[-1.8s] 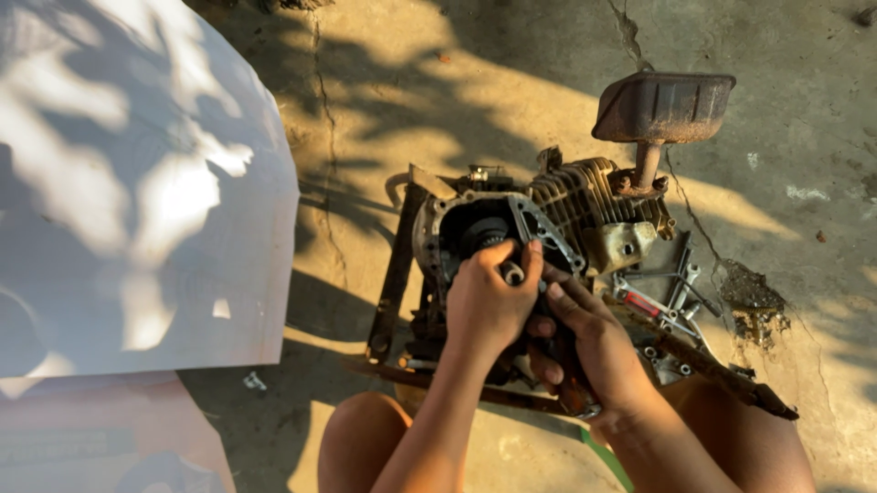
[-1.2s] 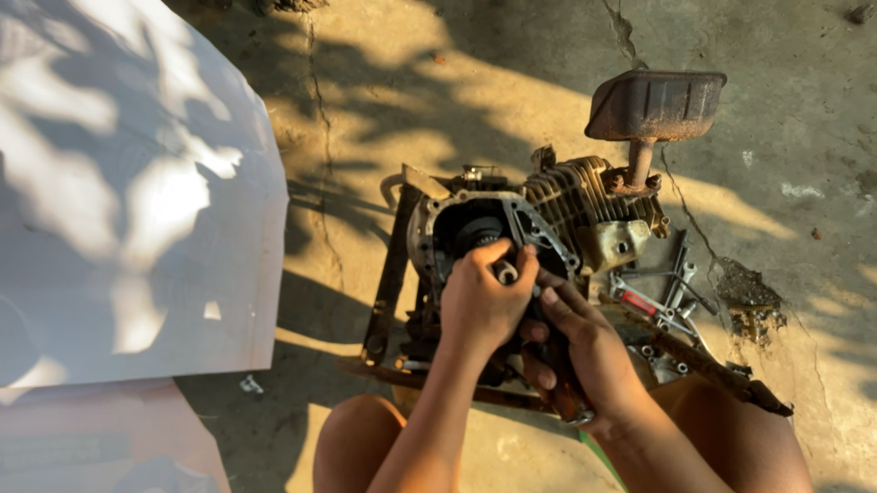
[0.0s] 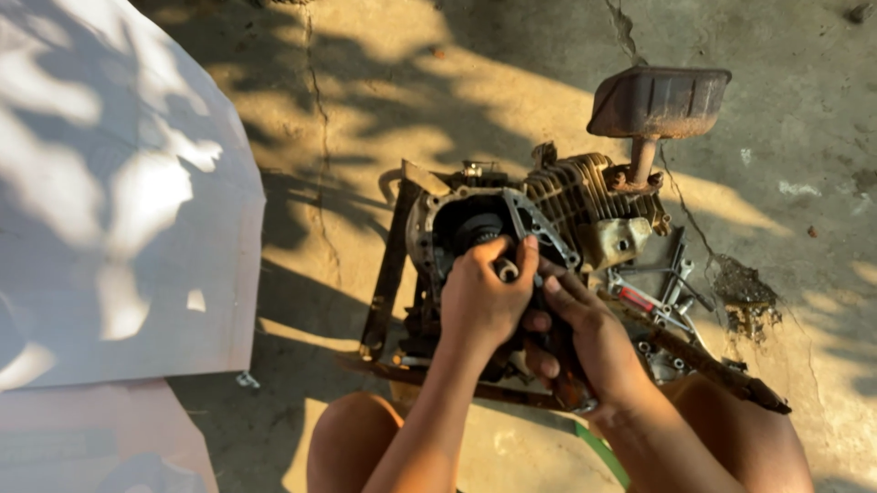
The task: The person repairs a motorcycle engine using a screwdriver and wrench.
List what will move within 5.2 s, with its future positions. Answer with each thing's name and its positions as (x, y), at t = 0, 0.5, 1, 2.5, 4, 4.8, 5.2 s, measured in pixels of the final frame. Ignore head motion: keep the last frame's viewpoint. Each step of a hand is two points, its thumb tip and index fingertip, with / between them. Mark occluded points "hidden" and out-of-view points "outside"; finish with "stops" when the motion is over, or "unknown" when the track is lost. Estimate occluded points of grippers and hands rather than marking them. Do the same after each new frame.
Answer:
screwdriver with amber handle: (545, 301) (547, 304) (545, 304) (543, 303) (529, 292) stops
left hand: (533, 245)/(516, 268) (534, 246)/(503, 250) (527, 247)/(515, 273) (523, 253)/(512, 276) (526, 248)/(508, 279) (521, 251)/(506, 273) (519, 254)/(512, 272)
right hand: (554, 280)/(523, 258) (554, 286)/(524, 257) (550, 287)/(523, 263) (548, 284)/(521, 260) (535, 287)/(517, 275) (540, 285)/(518, 271) (539, 301)/(518, 286)

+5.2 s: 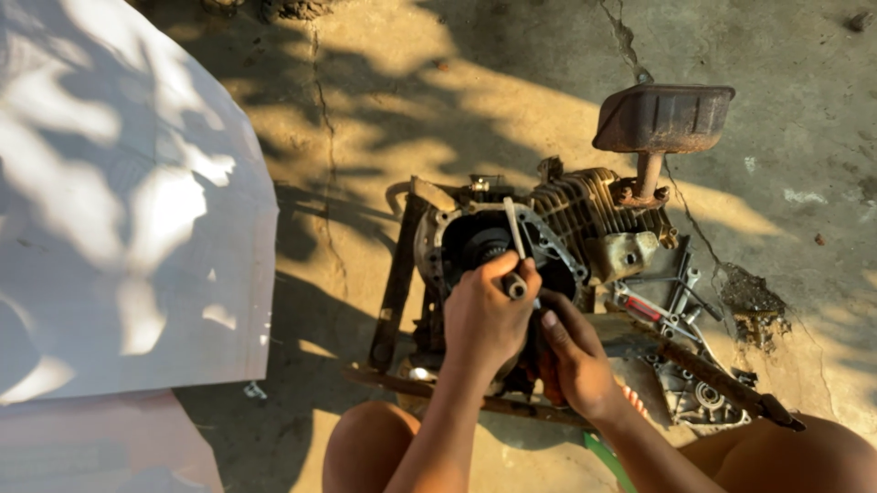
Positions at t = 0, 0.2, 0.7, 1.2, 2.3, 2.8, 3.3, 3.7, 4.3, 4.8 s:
screwdriver with amber handle: (537, 310) (535, 309) (537, 291) (540, 296) (550, 302) stops
left hand: (529, 268)/(522, 286) (527, 268)/(521, 294) (526, 264)/(532, 276) (531, 265)/(531, 285) (528, 266)/(529, 267) (529, 273)/(534, 273) (531, 275)/(530, 262) stops
right hand: (549, 314)/(527, 299) (550, 310)/(522, 305) (535, 266)/(514, 253) (544, 268)/(519, 254) (551, 313)/(530, 238) (544, 307)/(524, 236) (542, 297)/(521, 235) (548, 299)/(524, 239) (548, 302)/(526, 247) (540, 299)/(519, 248)

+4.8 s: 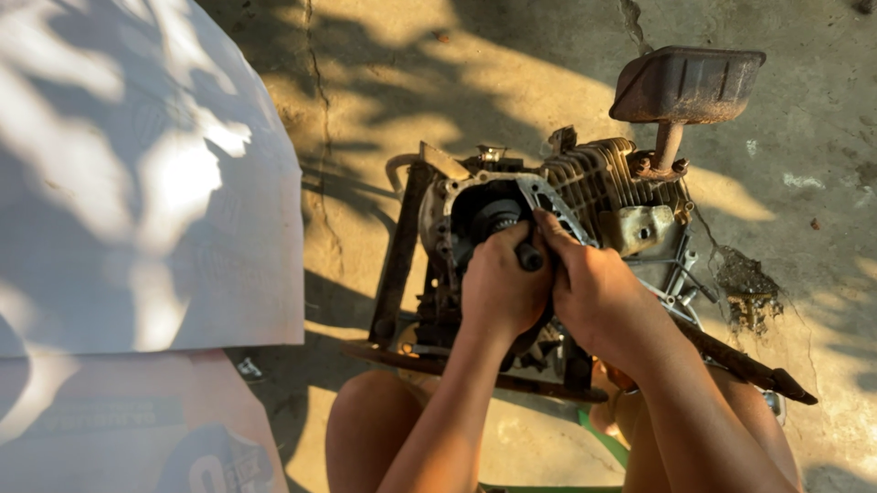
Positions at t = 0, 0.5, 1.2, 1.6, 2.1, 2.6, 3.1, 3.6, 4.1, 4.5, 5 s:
left hand: (541, 257)/(538, 239) (547, 246)/(538, 236) (540, 248)/(539, 228) (537, 247)/(537, 229) (540, 239)/(543, 240) (543, 259)/(541, 238) (540, 261)/(536, 236) (539, 244)/(541, 238) (547, 239)/(540, 241) (538, 241)/(492, 203) (538, 238)/(499, 199)
right hand: (552, 278)/(529, 226) (556, 275)/(533, 215) (548, 278)/(535, 233) (552, 285)/(536, 240) (547, 287)/(534, 241) (553, 289)/(534, 244) (550, 291)/(532, 240) (554, 275)/(544, 216) (557, 292)/(549, 244) (565, 289)/(541, 235) (555, 301)/(537, 247)

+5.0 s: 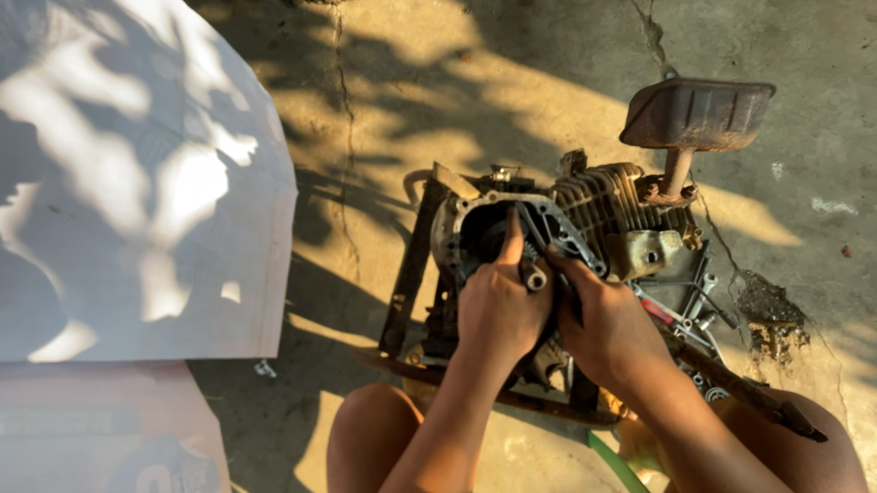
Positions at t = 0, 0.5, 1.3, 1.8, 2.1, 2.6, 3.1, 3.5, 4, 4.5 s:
left hand: (547, 257)/(512, 218) (554, 264)/(508, 207) (544, 260)/(502, 214) (550, 259)/(527, 227) (543, 253)/(536, 259) (540, 254)/(537, 267) (547, 269)/(539, 258) (543, 262)/(537, 248) (544, 299)/(532, 252) (544, 290)/(529, 244)
right hand: (564, 319)/(548, 265) (568, 317)/(549, 265) (561, 320)/(544, 264) (559, 316)/(540, 265) (555, 324)/(536, 264) (558, 324)/(538, 263) (557, 320)/(536, 260) (559, 317)/(539, 261) (559, 316)/(546, 253) (564, 318)/(558, 251)

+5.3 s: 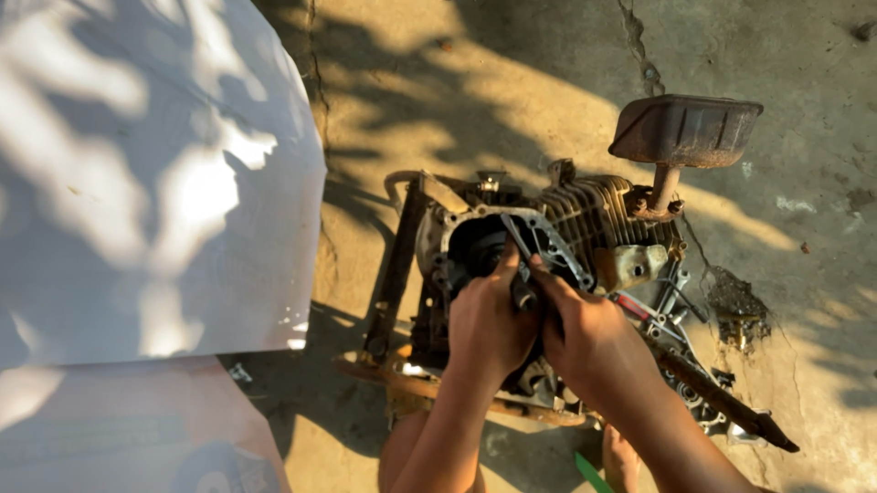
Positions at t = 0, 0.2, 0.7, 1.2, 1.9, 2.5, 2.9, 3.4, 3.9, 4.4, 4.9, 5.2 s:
screwdriver with amber handle: (552, 314) (552, 314) (556, 313) (554, 313) (552, 307) (554, 303) (553, 306) (556, 298) (574, 289) (576, 296) (567, 302) (562, 306)
left hand: (533, 294)/(519, 242) (533, 295)/(514, 245) (534, 304)/(524, 252) (532, 303)/(524, 253) (529, 299)/(523, 259) (531, 297)/(524, 266) (534, 290)/(524, 262) (534, 287)/(510, 257) (532, 289)/(527, 262) (530, 279)/(511, 231) (539, 266)/(511, 238) (538, 286)/(487, 222)
right hand: (547, 323)/(536, 265) (548, 328)/(534, 265) (556, 328)/(539, 263) (550, 333)/(532, 270) (553, 325)/(530, 253) (557, 323)/(529, 252) (552, 324)/(526, 254) (549, 314)/(521, 238) (569, 306)/(553, 250) (573, 314)/(554, 262) (565, 319)/(545, 275) (558, 322)/(542, 272)

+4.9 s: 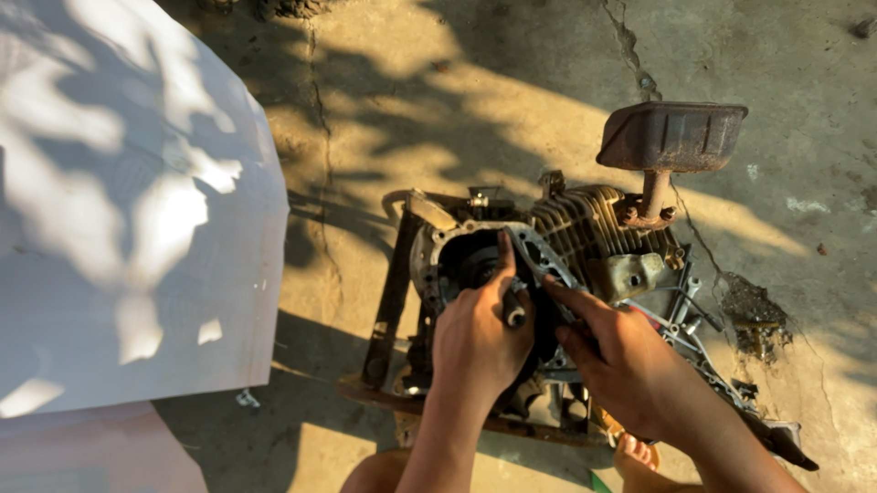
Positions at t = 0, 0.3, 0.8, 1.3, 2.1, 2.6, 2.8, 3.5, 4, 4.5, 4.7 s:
screwdriver with amber handle: (567, 320) (562, 324) (562, 325) (577, 306) (592, 287) (579, 330) (588, 319) (570, 326) stops
left hand: (535, 285)/(507, 257) (538, 304)/(483, 242) (536, 300)/(489, 234) (531, 303)/(515, 266) (510, 249)/(505, 299) (530, 256)/(514, 263) (529, 262)/(519, 261) (515, 249)/(514, 261) (526, 246)/(520, 287) (523, 245)/(502, 288) (523, 243)/(501, 290)
right hand: (565, 338)/(544, 292) (558, 341)/(541, 290) (552, 340)/(539, 294) (564, 321)/(553, 264) (649, 263)/(568, 253) (573, 320)/(561, 302) (572, 330)/(564, 286) (562, 339)/(548, 286) (557, 344)/(543, 294) stops

